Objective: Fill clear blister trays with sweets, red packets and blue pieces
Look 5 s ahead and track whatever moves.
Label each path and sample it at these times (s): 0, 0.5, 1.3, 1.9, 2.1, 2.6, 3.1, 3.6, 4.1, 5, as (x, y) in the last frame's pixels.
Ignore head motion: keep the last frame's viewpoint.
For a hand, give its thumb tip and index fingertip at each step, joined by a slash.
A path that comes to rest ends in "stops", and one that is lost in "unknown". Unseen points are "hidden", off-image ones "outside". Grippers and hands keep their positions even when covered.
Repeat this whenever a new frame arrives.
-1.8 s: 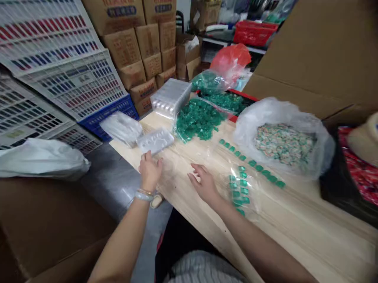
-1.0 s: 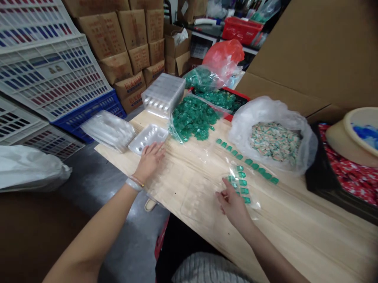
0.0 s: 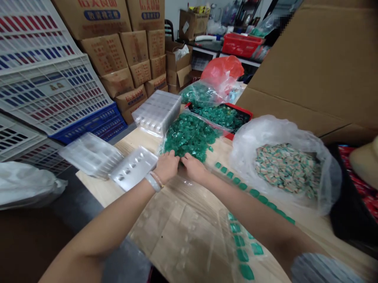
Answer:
green sweet: hidden (194, 165) (190, 164) (196, 177) (203, 209) (189, 211) stops
green sweet: hidden hidden hidden hidden hidden (183, 226) (189, 234) (186, 221) (189, 218) (190, 220)
left hand: (176, 164)/(176, 163) (176, 162)/(180, 163) (188, 164)/(190, 161) (197, 181)/(195, 185) (186, 211)/(190, 207) (186, 235)/(184, 220) (187, 241)/(189, 226) (174, 243)/(179, 227) (177, 249)/(183, 231) (187, 189)/(196, 186)
right hand: (181, 165)/(180, 164) (197, 168)/(197, 164) (189, 161)/(194, 158) (198, 183)/(196, 176) (203, 210)/(201, 205) (190, 220)/(191, 218) (191, 241)/(185, 235) (191, 227)/(185, 220) (190, 228)/(186, 219) (194, 187)/(189, 177)

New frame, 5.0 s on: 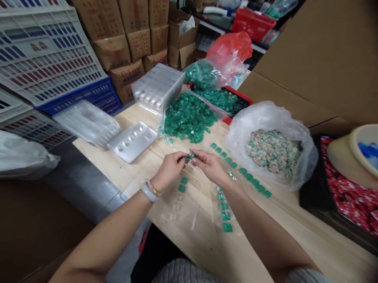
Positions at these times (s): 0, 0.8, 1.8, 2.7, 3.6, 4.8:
green sweet: (191, 156) (181, 198) (181, 200) (185, 204) stops
green sweet: (187, 159) (166, 213) (169, 217) (176, 218) hidden (182, 214)
left hand: (184, 160)/(193, 159) (164, 209)/(173, 203) (167, 212)/(176, 207) (169, 209)/(173, 201) (181, 205)/(184, 200) (172, 188)/(173, 175)
right hand: (191, 159)/(187, 151) (177, 201)/(185, 198) (184, 204)/(180, 200) (182, 213)/(181, 210) (198, 196)/(191, 191) (198, 174)/(197, 175)

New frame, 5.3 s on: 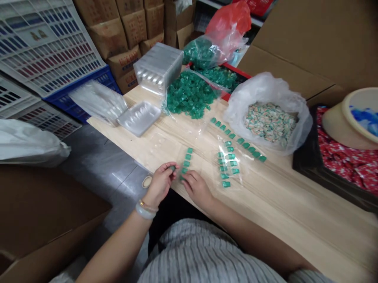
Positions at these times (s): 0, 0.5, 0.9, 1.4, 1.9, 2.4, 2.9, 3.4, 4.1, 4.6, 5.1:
green sweet: (181, 178) (199, 184) stops
green sweet: (172, 168) (175, 162) (158, 136) (153, 130) (165, 137) (166, 134) stops
green sweet: hidden hidden hidden hidden hidden hidden (186, 92) (183, 129) (171, 149) (167, 140) (167, 140)
green sweet: hidden hidden hidden hidden hidden hidden (164, 94) (153, 118) (161, 158) (169, 148) hidden
left hand: (177, 169)/(176, 165) (180, 161)/(178, 166) (156, 144)/(160, 143) (149, 139)/(152, 139) (162, 136)/(164, 136) (174, 107)/(177, 106) (172, 93)/(172, 92) (165, 116)/(164, 121) (164, 159)/(165, 154) (174, 151)/(172, 147) unknown
right hand: (184, 182)/(180, 178) (183, 169)/(179, 163) (166, 136)/(164, 135) (159, 134)/(156, 132) (169, 144)/(167, 141) (181, 114)/(179, 112) (184, 92)/(185, 90) (185, 132)/(182, 129) (174, 152)/(171, 148) (179, 152)/(175, 150) (176, 152)/(175, 152)

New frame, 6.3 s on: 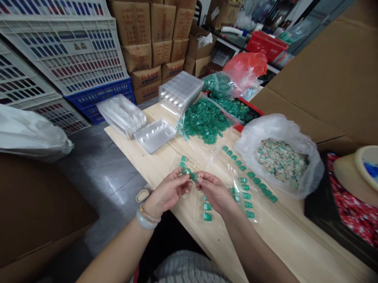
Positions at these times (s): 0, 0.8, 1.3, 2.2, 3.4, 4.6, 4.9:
green sweet: (194, 177) (181, 191) (179, 170) (183, 170) stops
green sweet: (185, 171) (174, 185) (168, 175) (176, 176) (181, 177) stops
left hand: (191, 176)/(188, 175) (181, 189)/(179, 189) (170, 176)/(169, 179) (173, 174)/(176, 178) (187, 119)/(187, 122) (172, 185)/(177, 179) (173, 184)/(176, 182)
right hand: (198, 178)/(200, 183) (184, 194)/(179, 193) (180, 173)/(178, 172) (177, 179)/(178, 178) (197, 122)/(192, 122) (186, 193)/(181, 187) (181, 190)/(175, 185)

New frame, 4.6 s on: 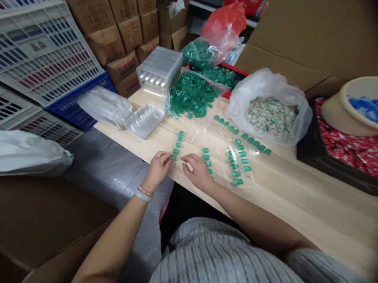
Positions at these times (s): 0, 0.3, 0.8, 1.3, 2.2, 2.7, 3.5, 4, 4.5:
clear blister tray: (208, 164) (208, 164) (208, 164) (208, 164) (222, 182) (186, 159) (165, 133) (169, 131) (166, 141)
stacked blister trays with green sweets: (239, 162) (239, 162) (238, 162) (225, 173) (220, 181) (185, 156) (170, 132) (176, 134) (171, 142)
blister tray with green sweets: (256, 143) (256, 143) (256, 143) (256, 143) (256, 143) (256, 143) (254, 155) (209, 146) (207, 153)
green sweet: (174, 158) (176, 157) (150, 155) stops
left hand: (171, 161)/(175, 155) (172, 160)/(175, 158) (178, 160)/(175, 158) (184, 170)/(178, 160) (227, 176)/(207, 168) (200, 163)/(181, 150) (184, 140)/(171, 125) (183, 131)/(180, 123) (200, 98)/(214, 100)
right hand: (185, 164)/(179, 160) (180, 164)/(174, 161) (254, 157)/(261, 152) (238, 171)/(244, 161) (242, 191)/(239, 181) (209, 168)/(207, 152) (250, 169)/(260, 158) (214, 157)/(220, 145) (215, 115)/(210, 115)

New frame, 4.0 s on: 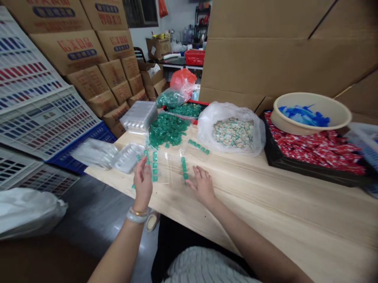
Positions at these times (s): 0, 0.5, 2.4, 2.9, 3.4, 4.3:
clear blister tray: (146, 164) (145, 173) (145, 173) (145, 173) (145, 173) hidden
stacked blister trays with green sweets: (152, 165) (149, 173) (149, 173) (149, 173) (149, 173) hidden
stack of empty clear blister trays: (94, 153) (94, 153) (88, 155) (94, 153) (83, 139) (278, 219)
left hand: (147, 164)/(149, 156) (159, 137)/(171, 135) (68, 167)/(80, 163) unknown
right hand: (187, 179)/(192, 167) (176, 145)/(174, 145) (87, 171)/(89, 149) (95, 164)/(95, 146) (85, 153)/(89, 131) (320, 219)/(310, 221)

